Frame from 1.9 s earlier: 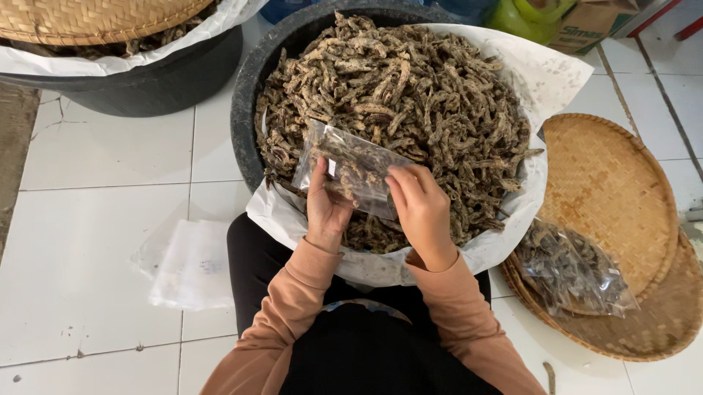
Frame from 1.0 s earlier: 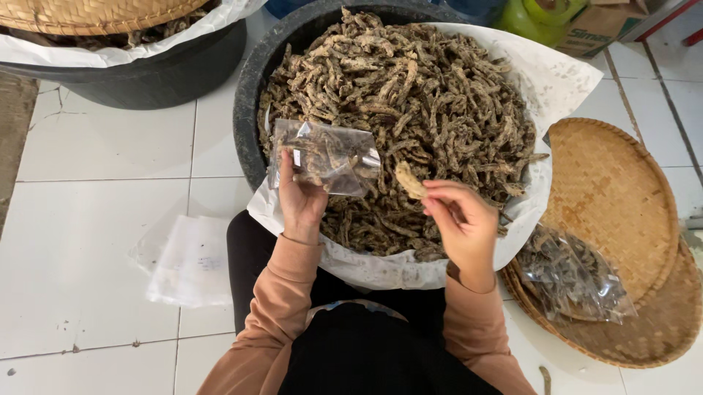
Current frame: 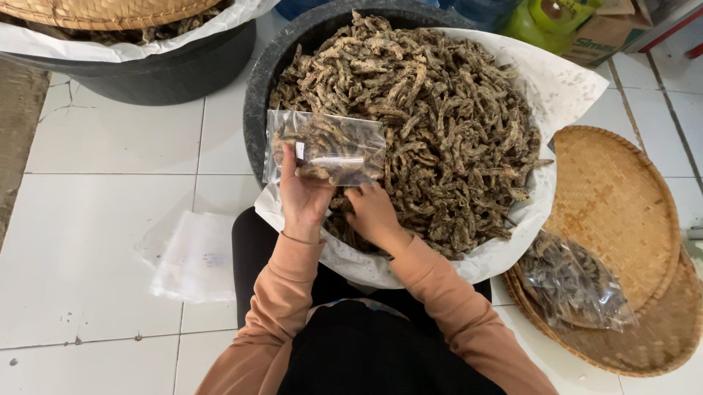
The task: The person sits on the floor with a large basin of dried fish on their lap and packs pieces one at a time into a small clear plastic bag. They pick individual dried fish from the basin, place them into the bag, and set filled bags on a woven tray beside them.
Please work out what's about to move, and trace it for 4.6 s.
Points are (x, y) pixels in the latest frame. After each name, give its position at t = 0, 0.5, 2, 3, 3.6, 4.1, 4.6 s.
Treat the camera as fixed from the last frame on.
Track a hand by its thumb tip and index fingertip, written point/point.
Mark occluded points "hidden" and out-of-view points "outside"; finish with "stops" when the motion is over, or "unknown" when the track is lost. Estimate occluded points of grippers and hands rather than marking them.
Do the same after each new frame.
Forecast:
clear plastic bag of dried fish: (325, 149) (343, 156) (361, 150) (557, 250) (552, 257) stops
clear plastic bag with small white label: hidden hidden hidden hidden (199, 250) (222, 204) (377, 185)
left hand: (283, 148)/(303, 135) (301, 154)/(322, 142) (337, 148)/(362, 139) (184, 177)/(149, 174) (179, 223)/(179, 221) (231, 197)/(232, 199) (362, 205)/(343, 202)
right hand: (348, 217)/(348, 196) (418, 172)/(439, 158) (396, 192)/(401, 156) (544, 233)/(571, 217) (577, 261)/(586, 250) (468, 194)/(477, 171) (451, 211)/(465, 204)

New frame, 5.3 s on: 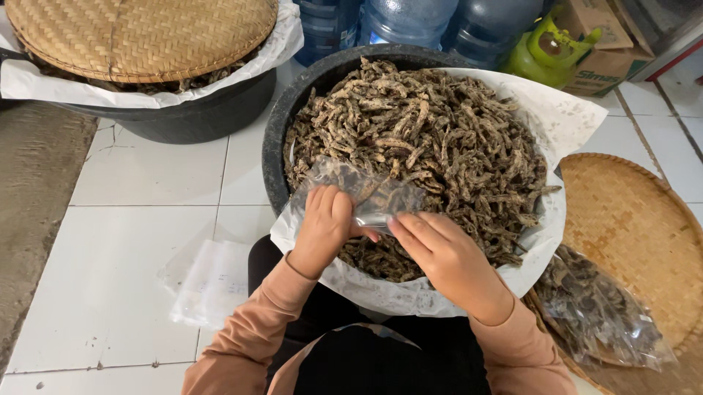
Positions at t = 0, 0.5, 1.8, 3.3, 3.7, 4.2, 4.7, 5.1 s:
clear plastic bag with small white label: (360, 197) (331, 183) (239, 192) (314, 174) (328, 166) (352, 170) (358, 170) (350, 191)
slender dried fish piece: hidden hidden hidden (301, 185) (312, 181) (338, 182) (342, 182) hidden
curved dried fish piece: hidden hidden hidden hidden (411, 123) (410, 143) (386, 151) hidden
left hand: (381, 234)/(347, 207) (348, 277)/(312, 231) (187, 191)/(175, 185) (260, 180)/(281, 165) (269, 170)/(296, 157) (299, 167)/(326, 153) (314, 171)/(344, 160) (297, 179)/(326, 153)
right hand: (415, 246)/(396, 223) (372, 257)/(351, 231) (357, 199)/(343, 184) (353, 175)/(340, 149) (422, 143)/(420, 123) (430, 167)/(427, 155) (401, 168)/(399, 147) (379, 211)/(370, 189)

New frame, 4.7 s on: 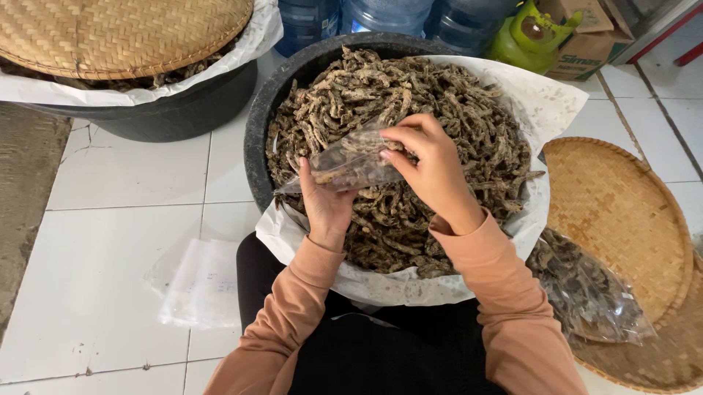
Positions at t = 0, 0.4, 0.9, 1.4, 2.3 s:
clear plastic bag with small white label: (343, 162) (335, 184) (328, 182) (333, 189) (242, 176)
left hand: (299, 165)/(329, 153) (281, 174)/(310, 146) (281, 175)/(303, 137) (273, 174)/(285, 150) (180, 187)/(179, 162)
right hand: (385, 159)/(383, 138) (366, 203)/(356, 181) (358, 204)/(349, 190) (358, 234)/(341, 222) (312, 212)/(268, 195)

